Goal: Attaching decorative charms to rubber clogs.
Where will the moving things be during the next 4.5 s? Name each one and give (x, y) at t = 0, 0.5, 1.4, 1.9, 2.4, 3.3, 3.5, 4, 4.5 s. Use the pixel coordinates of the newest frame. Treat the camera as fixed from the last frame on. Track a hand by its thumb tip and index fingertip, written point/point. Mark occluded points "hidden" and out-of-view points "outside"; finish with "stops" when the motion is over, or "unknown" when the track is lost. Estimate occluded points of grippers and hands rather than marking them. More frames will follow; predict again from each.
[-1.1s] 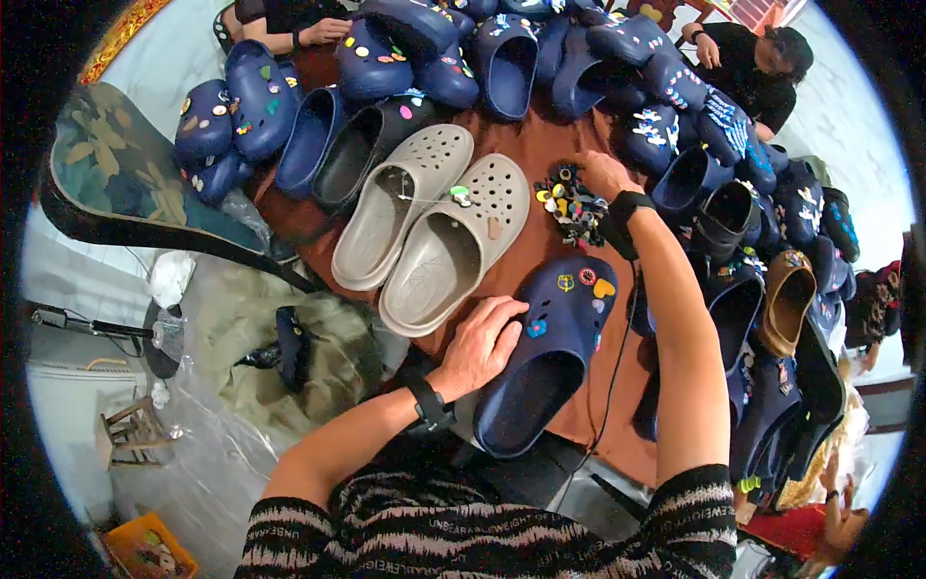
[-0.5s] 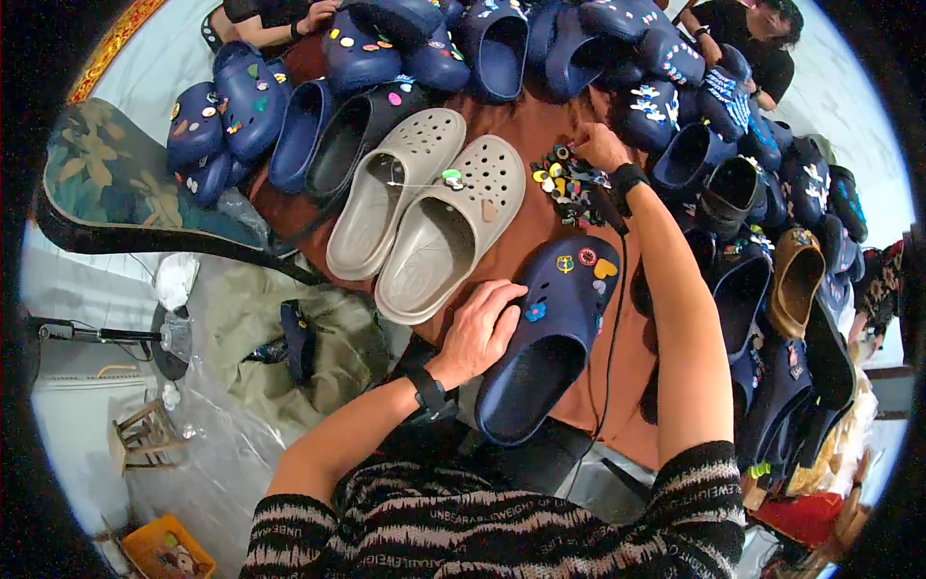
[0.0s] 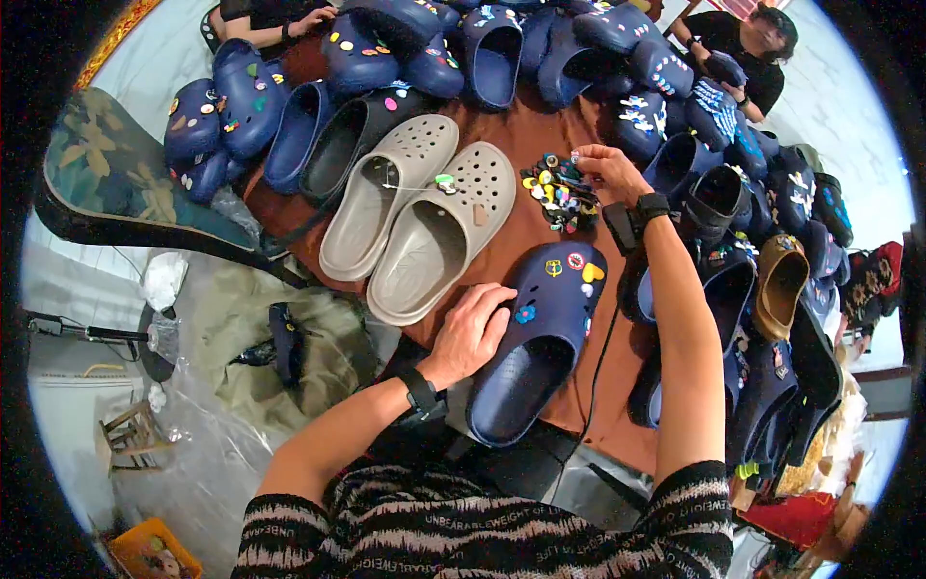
small pink and blue charm: (574, 155) (573, 181) hidden hidden (533, 292) stops
small white charm: hidden hidden hidden hidden hidden hidden hidden (610, 204) (609, 227)
left hand: (506, 311)/(510, 292) (503, 309)/(509, 290) (519, 329)/(516, 290) (517, 330)/(515, 298) (514, 320)/(515, 293) (507, 315)/(511, 293) stops
right hand: (577, 163)/(572, 160) (571, 186)/(572, 189) (539, 284)/(554, 273) (548, 287)/(557, 268) (561, 244)/(577, 243) (601, 215)/(600, 207) (594, 206)/(593, 198) (607, 203)/(611, 204) (616, 205)/(606, 203)

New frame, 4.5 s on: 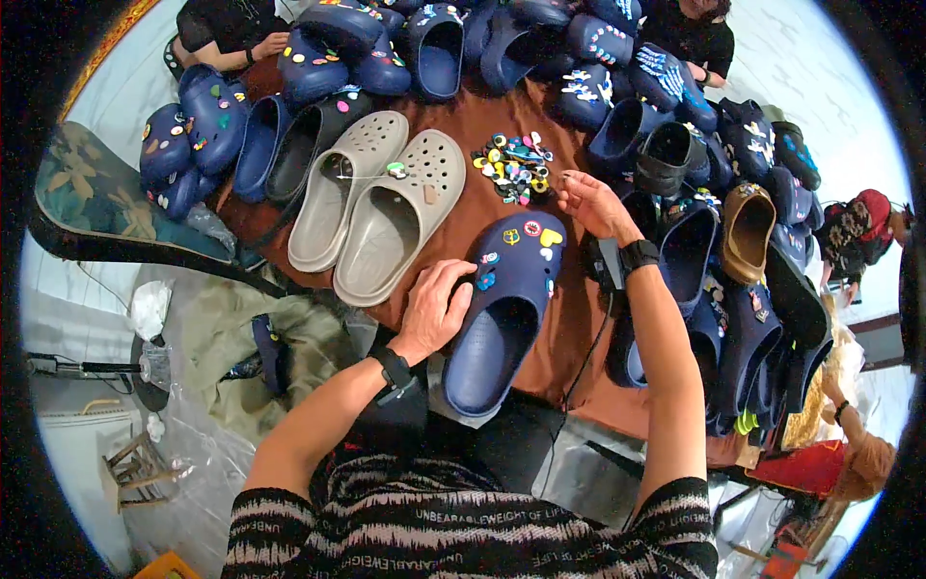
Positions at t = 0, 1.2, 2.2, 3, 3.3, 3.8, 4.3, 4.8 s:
small white charm: (563, 194) (551, 269) (552, 267) (541, 252) stops
left hand: (469, 285)/(470, 267) (466, 284)/(470, 267) (465, 285)/(470, 266) (463, 285)/(466, 266) (470, 284)/(473, 259) (479, 292)/(472, 261) (489, 296)/(482, 264) (496, 293)/(487, 257)
right hand: (570, 174)/(560, 174) (545, 265)/(566, 283) (547, 265)/(563, 279) (540, 270)/(562, 261) (561, 298)/(566, 302) (547, 334)/(563, 322) stops

